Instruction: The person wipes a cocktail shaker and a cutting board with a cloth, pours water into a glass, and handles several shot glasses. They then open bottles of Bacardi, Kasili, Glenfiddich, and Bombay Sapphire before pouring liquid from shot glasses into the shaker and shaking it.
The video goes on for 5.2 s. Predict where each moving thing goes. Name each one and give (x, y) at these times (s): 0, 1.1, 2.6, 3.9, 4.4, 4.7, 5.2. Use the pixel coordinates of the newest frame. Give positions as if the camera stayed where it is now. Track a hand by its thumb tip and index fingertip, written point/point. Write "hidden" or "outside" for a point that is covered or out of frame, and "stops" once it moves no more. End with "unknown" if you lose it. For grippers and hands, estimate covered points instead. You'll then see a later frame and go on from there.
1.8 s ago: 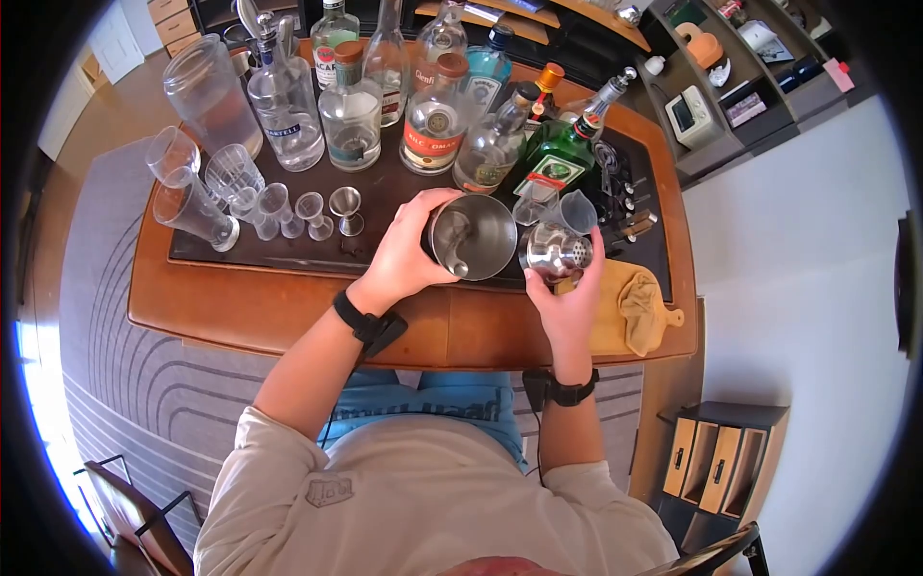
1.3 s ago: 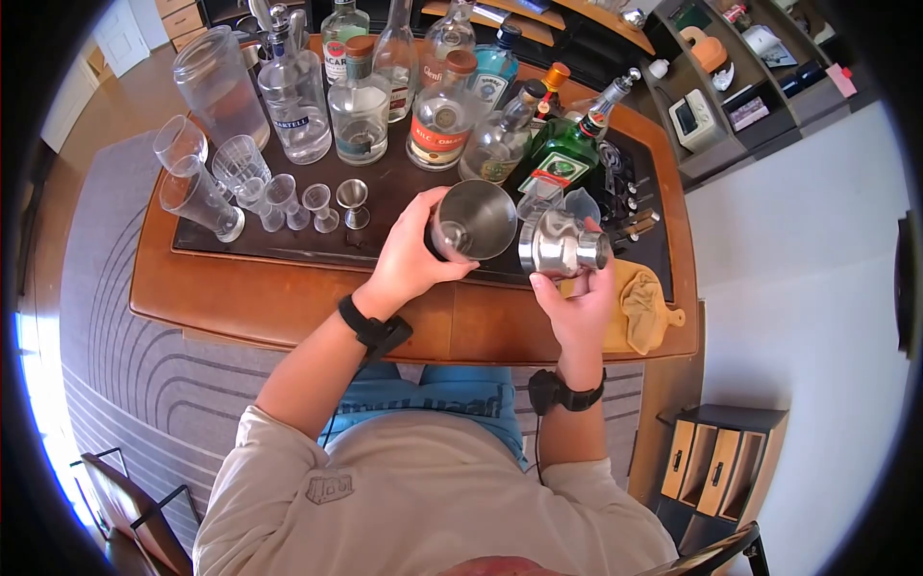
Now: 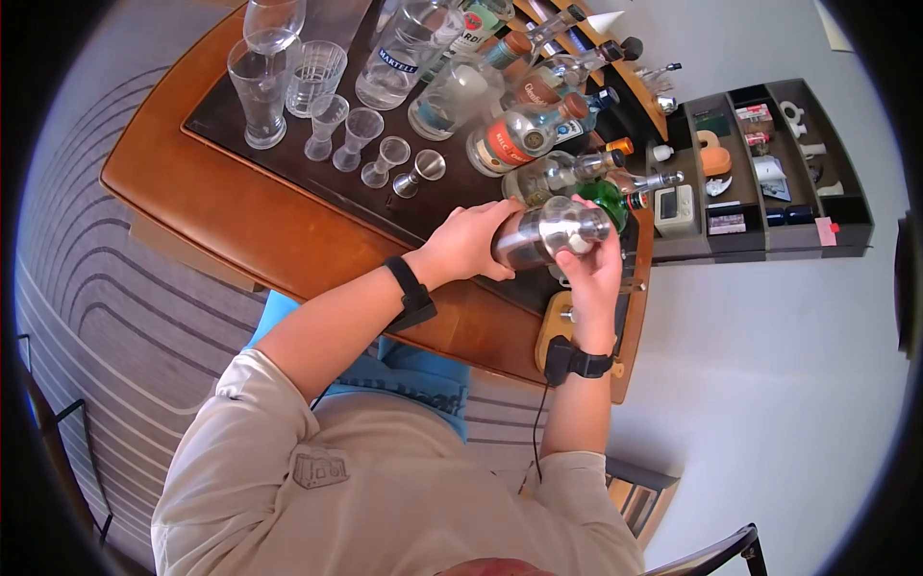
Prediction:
steel shaker strainer lid: (571, 226) (569, 225) (573, 228) (594, 247) (582, 238) stops
left hand: (508, 274)/(521, 208) (508, 274)/(522, 209) (510, 276)/(532, 220) (520, 280)/(536, 226) (518, 281)/(536, 222) (519, 283)/(535, 224) (527, 283)/(534, 220)
right hand: (560, 252)/(586, 201) (553, 251)/(580, 199) (556, 251)/(566, 198) (583, 251)/(602, 219) (563, 242)/(583, 213) (560, 240)/(585, 210) (563, 228)/(588, 212)

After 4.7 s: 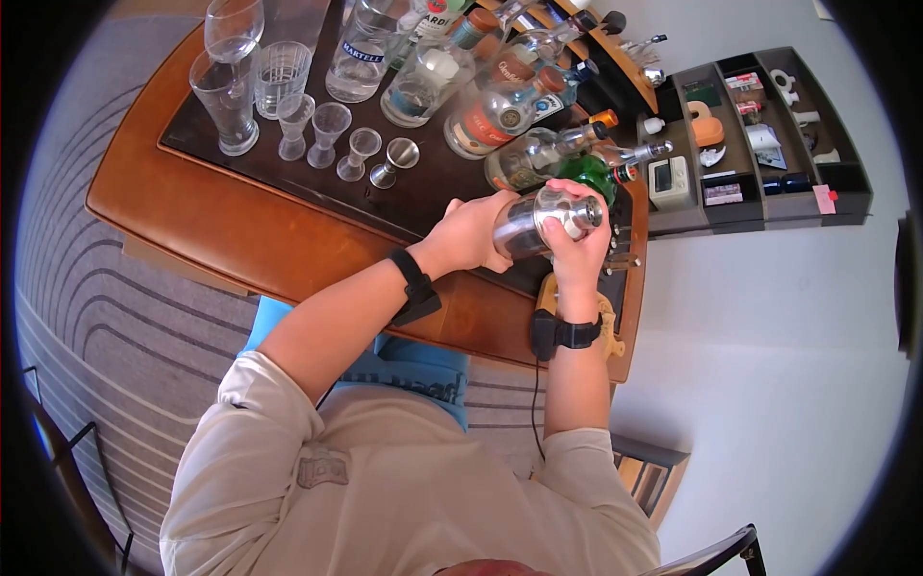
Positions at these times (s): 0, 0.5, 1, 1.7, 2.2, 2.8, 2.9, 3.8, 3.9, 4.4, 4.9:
steel cocktail shaker tin: (518, 229) (517, 224) (514, 225) (510, 222) (515, 223) (519, 224) (519, 225) (527, 230) (525, 241) (528, 234) (546, 219)
steel shaker strainer lid: (564, 215) (567, 210) (568, 207) (537, 191) (542, 194) (545, 201) (544, 202) (558, 209) (559, 223) (559, 215) (596, 198)
small steel shaker cap: (564, 294) (564, 294) (564, 294) (564, 294) (565, 292) (584, 199) (582, 199) (570, 188) (573, 205) (568, 196) (608, 175)
left hand: (506, 266)/(518, 205) (514, 266)/(517, 200) (513, 263)/(520, 206) (512, 259)/(517, 201) (516, 260)/(517, 201) (515, 262)/(517, 197) (515, 262)/(517, 195) (518, 256)/(511, 192) (516, 257)/(512, 196) (516, 262)/(517, 198) (441, 159)/(475, 212)
right hand: (542, 219)/(566, 186) (544, 206)/(570, 188) (544, 218)/(563, 186) (574, 233)/(606, 204) (566, 298)/(579, 291) (599, 219)/(604, 195) (599, 218)/(600, 195) (532, 214)/(608, 199) (529, 228)/(607, 220) (533, 233)/(606, 215) (569, 230)/(665, 209)

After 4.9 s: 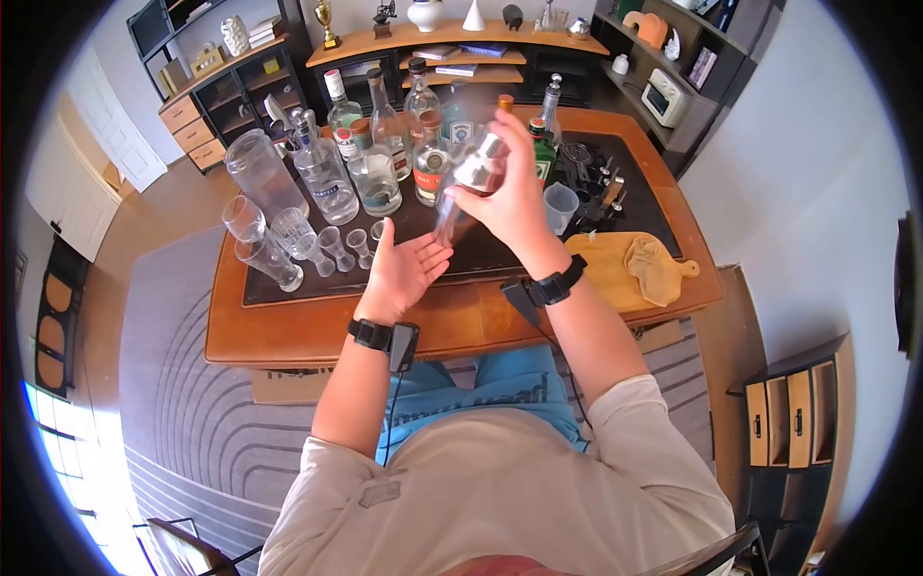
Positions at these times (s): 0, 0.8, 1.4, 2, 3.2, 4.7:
steel cocktail shaker tin: (459, 206) (459, 208) (466, 239) (441, 256) (445, 241) (462, 236)
steel shaker strainer lid: (480, 167) (469, 173) (497, 196) (486, 214) (485, 210) (517, 192)
small steel shaker cap: (495, 144) (482, 150) (515, 176) (508, 198) (500, 195) (527, 178)
left hand: (386, 219)/(442, 235) (398, 221)/(448, 234) (394, 244)/(439, 259) (379, 255)/(425, 262) (384, 240)/(430, 251) (426, 246)/(441, 240)
right hand: (449, 202)/(489, 134) (464, 204)/(500, 148) (493, 208)/(514, 164) (487, 228)/(504, 178) (479, 229)/(507, 174) (517, 196)/(535, 154)

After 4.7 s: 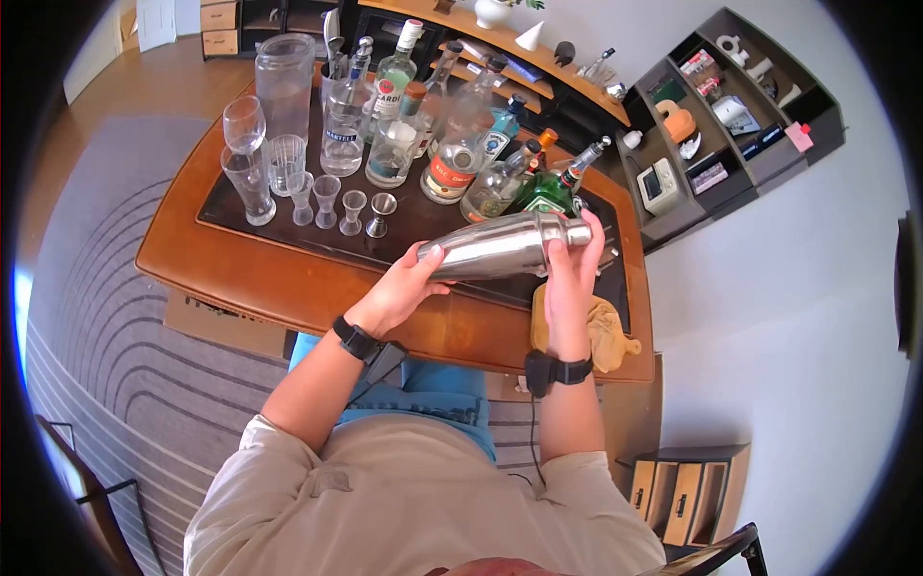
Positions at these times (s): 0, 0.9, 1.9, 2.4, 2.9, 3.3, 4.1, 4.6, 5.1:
steel cocktail shaker tin: (482, 251) (487, 258) (486, 241) (489, 252) (484, 251) (479, 250) (489, 258) (481, 258) (459, 266)
steel shaker strainer lid: (552, 235) (536, 224) (538, 207) (547, 235) (547, 234) (540, 229) (546, 235) (530, 234) (496, 238)
small steel shaker cap: (580, 232) (563, 206) (570, 189) (577, 223) (577, 225) (570, 222) (583, 225) (568, 225) (529, 225)
left hand: (440, 245)/(449, 243) (433, 244)/(464, 264) (432, 234)/(460, 251) (434, 242)/(456, 258) (428, 247)/(448, 254) (426, 246)/(448, 259) (435, 251)/(459, 268) (430, 250)/(455, 266) (426, 260)/(448, 276)
right hand: (555, 240)/(585, 209) (565, 208)/(568, 185) (576, 197)/(580, 171) (578, 228)/(582, 204) (568, 231)/(581, 201) (515, 251)/(574, 199) (572, 225)/(594, 205) (549, 226)/(576, 205) (519, 228)/(543, 202)

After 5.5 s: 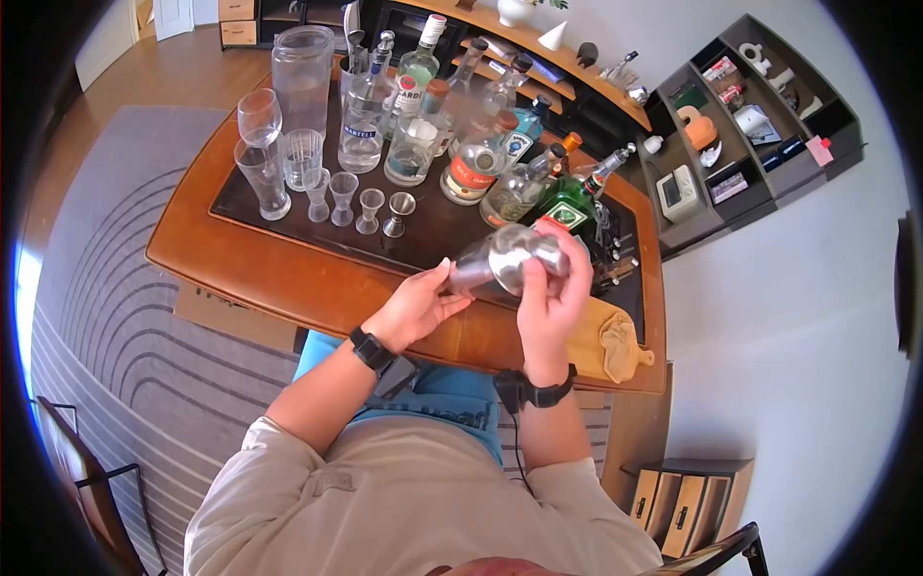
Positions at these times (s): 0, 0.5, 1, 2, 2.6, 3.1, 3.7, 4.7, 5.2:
steel cocktail shaker tin: (479, 271) (485, 253) (489, 257) (473, 267) (482, 236) (497, 248) (504, 259) (503, 252) (515, 255)
steel shaker strainer lid: (518, 256) (522, 226) (530, 233) (534, 266) (544, 225) (556, 226) (568, 250) (564, 241) (580, 249)
small steel shaker cap: (549, 255) (552, 214) (563, 223) (572, 271) (580, 221) (589, 217) (602, 244) (594, 238) (611, 250)
left hand: (446, 257)/(463, 269) (448, 253)/(470, 264) (449, 259)/(467, 270) (433, 240)/(457, 257) (427, 210)/(460, 234) (446, 226)/(481, 253) (452, 229)/(484, 256) (454, 223)/(484, 247) (454, 222)/(491, 249)
right hand: (533, 256)/(559, 233) (538, 224)/(557, 200) (542, 234)/(563, 208) (556, 265)/(586, 246) (566, 226)/(589, 203) (578, 225)/(599, 201) (589, 246)/(611, 221) (576, 240)/(607, 218) (584, 247)/(619, 224)

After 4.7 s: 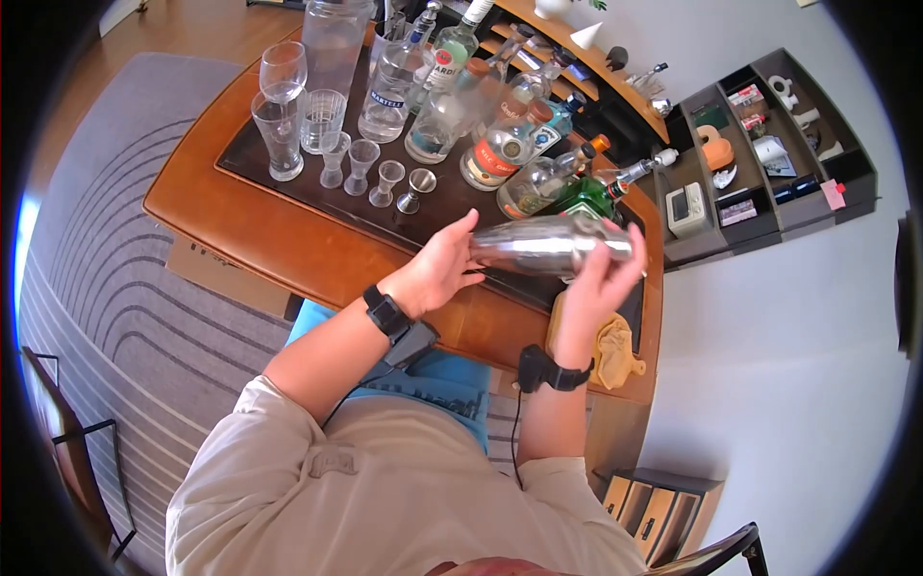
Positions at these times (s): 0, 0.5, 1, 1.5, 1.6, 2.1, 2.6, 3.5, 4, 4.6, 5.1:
steel cocktail shaker tin: (525, 246) (537, 251) (527, 248) (522, 255) (522, 247) (525, 254) (534, 267) (534, 272) (537, 282) (539, 272) (534, 258)
steel shaker strainer lid: (588, 245) (603, 255) (587, 246) (580, 254) (573, 235) (581, 237) (589, 259) (600, 265) (603, 272) (608, 260) (605, 252)
small steel shaker cap: (619, 246) (635, 261) (615, 247) (611, 259) (604, 233) (611, 232) (622, 256) (633, 262) (636, 267) (647, 253) (639, 252)
left hand: (478, 209)/(502, 238) (479, 209)/(510, 241) (477, 208)/(504, 242) (471, 212)/(504, 249) (475, 214)/(504, 250) (478, 225)/(499, 258) (494, 258)/(502, 270) (491, 267)/(501, 258) (502, 301)/(510, 286) (505, 303)/(512, 274) (503, 280)/(491, 247)
right hand: (602, 246)/(635, 228) (610, 254)/(647, 237) (601, 249)/(633, 231) (595, 250)/(630, 232) (588, 237)/(624, 216) (595, 239)/(617, 220) (619, 262)/(636, 237) (629, 264)/(645, 246) (627, 265)/(646, 241) (646, 251)/(652, 226) (645, 251)/(653, 230)

